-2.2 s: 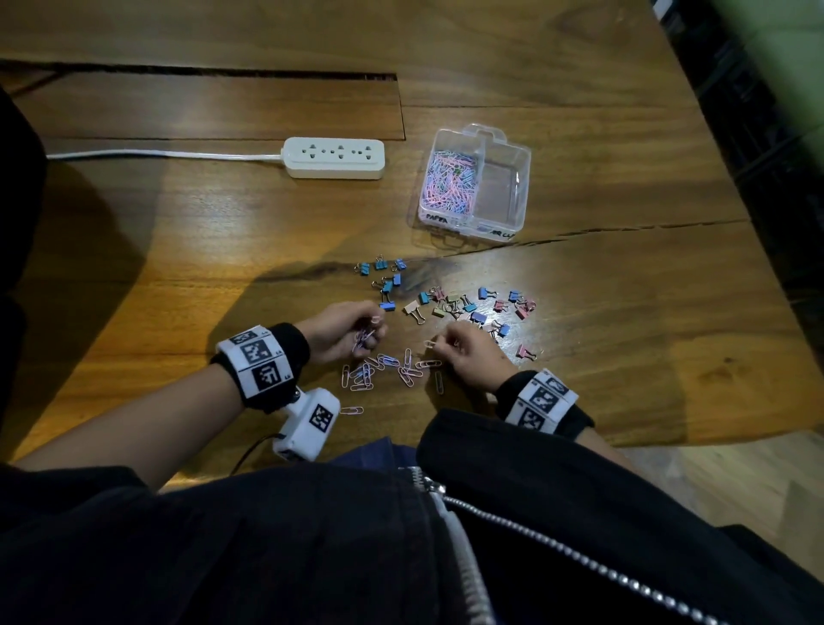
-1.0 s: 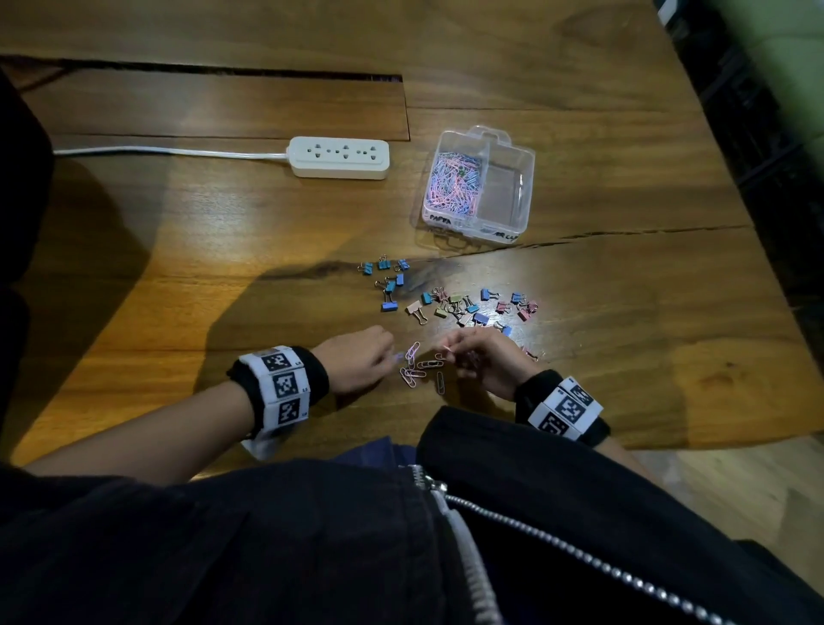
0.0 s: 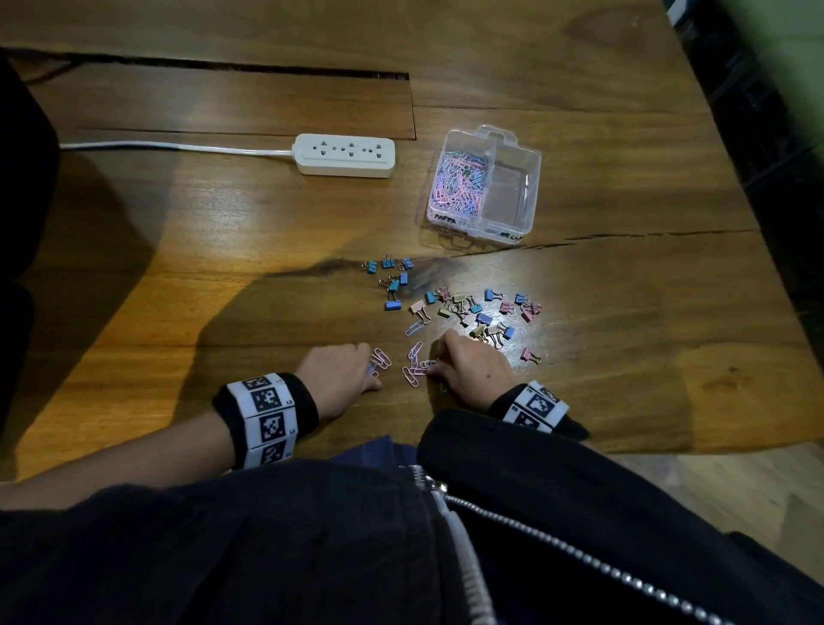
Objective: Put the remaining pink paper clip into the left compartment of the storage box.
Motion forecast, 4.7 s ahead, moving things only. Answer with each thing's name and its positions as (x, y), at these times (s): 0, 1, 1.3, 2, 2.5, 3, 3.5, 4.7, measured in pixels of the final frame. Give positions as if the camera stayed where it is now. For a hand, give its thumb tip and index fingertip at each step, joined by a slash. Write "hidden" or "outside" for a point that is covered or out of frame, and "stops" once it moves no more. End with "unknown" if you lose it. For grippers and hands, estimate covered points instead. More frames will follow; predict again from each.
pink paper clip: (355, 407) (355, 407) (318, 422) hidden hidden hidden hidden hidden
left hand: (387, 373)/(362, 357) (393, 344)/(373, 350) (321, 437)/(320, 403) (364, 334)/(357, 343) (370, 351)/(357, 355) (391, 363)/(393, 343) (391, 330)/(382, 343) (415, 327)/(400, 328)
right hand: (423, 361)/(438, 348) (475, 310)/(475, 335) (466, 324)/(457, 340) (453, 338)/(460, 341) (444, 332)/(461, 358) (435, 364)/(442, 373) (434, 322)/(424, 336) (462, 326)/(456, 339)

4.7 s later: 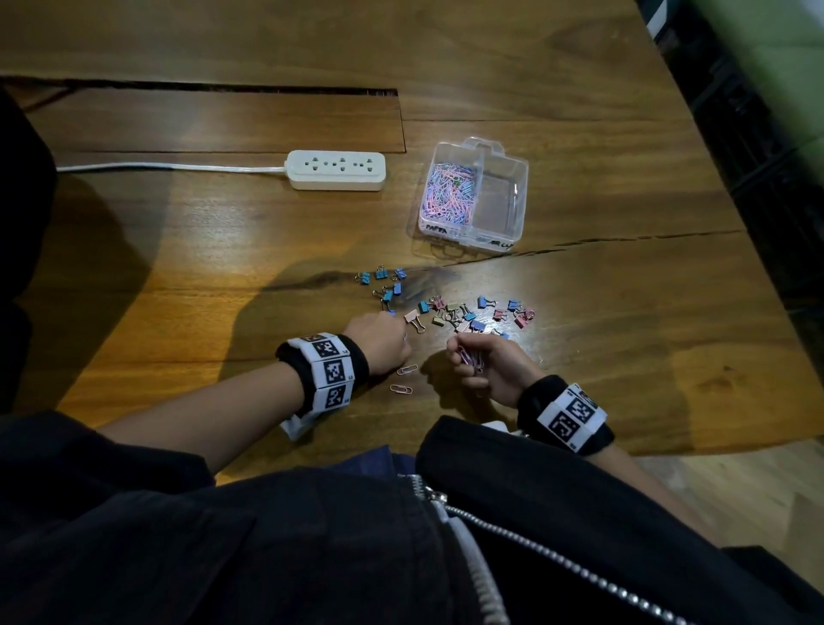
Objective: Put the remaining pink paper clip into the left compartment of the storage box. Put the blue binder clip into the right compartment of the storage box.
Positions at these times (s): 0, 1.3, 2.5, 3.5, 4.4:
bunch of pastel paper clips: (470, 360) (464, 339) hidden hidden hidden
bunch of teal binder clips: (381, 276) (381, 276) (381, 276) (414, 300) (434, 296)
left hand: (410, 336)/(395, 338) (419, 375)/(399, 378) (466, 124)/(456, 163) (399, 299)/(413, 286) (416, 320)/(427, 327)
right hand: (456, 334)/(449, 347) (460, 331)/(475, 337) (488, 153)/(470, 169) (508, 324)/(499, 313) (521, 288)/(525, 281)

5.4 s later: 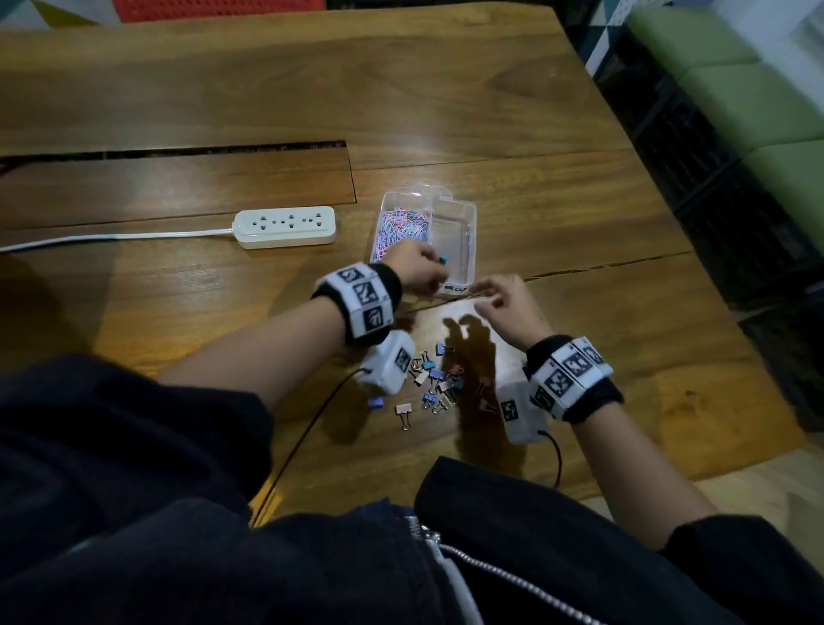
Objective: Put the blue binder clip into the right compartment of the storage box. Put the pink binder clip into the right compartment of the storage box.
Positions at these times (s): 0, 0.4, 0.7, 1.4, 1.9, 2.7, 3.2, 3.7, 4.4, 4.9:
pink binder clip: (485, 406) (472, 391) (468, 386) (466, 262) (463, 261) hidden hidden hidden hidden hidden
blue binder clip: hidden hidden hidden hidden hidden (438, 389) (439, 388) (443, 386) (455, 382) (469, 344)
left hand: (447, 274)/(448, 271) (445, 280)/(454, 243) (400, 384)/(422, 340) (405, 374)/(413, 369) (443, 293)/(445, 285) (377, 400)/(417, 348) (412, 379)/(438, 357) (408, 375)/(422, 369) (390, 379)/(394, 383) (386, 379)/(396, 375)
right hand: (472, 302)/(470, 285) (481, 412)/(460, 373) (477, 398)/(468, 386) (453, 269)/(460, 263) (450, 396)/(442, 369) (462, 278)/(462, 266) (432, 407)/(441, 349) (438, 397)/(433, 376) (452, 385)/(444, 378) (461, 354)/(461, 340)

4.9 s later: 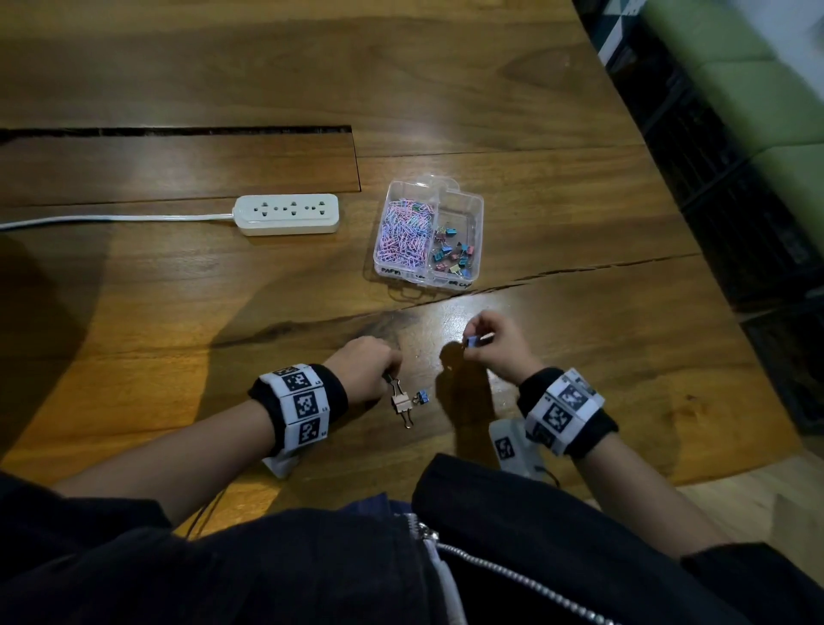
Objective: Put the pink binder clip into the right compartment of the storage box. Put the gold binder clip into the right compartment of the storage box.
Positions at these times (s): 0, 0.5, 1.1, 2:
blue binder clip: (472, 341) (464, 263) hidden hidden
left hand: (387, 375)/(397, 371) (458, 245)/(465, 235) (411, 417)/(419, 379) (456, 258)/(458, 257)
right hand: (463, 352)/(465, 338) (474, 263)/(472, 252) (420, 421)/(413, 395) (475, 239)/(481, 227)

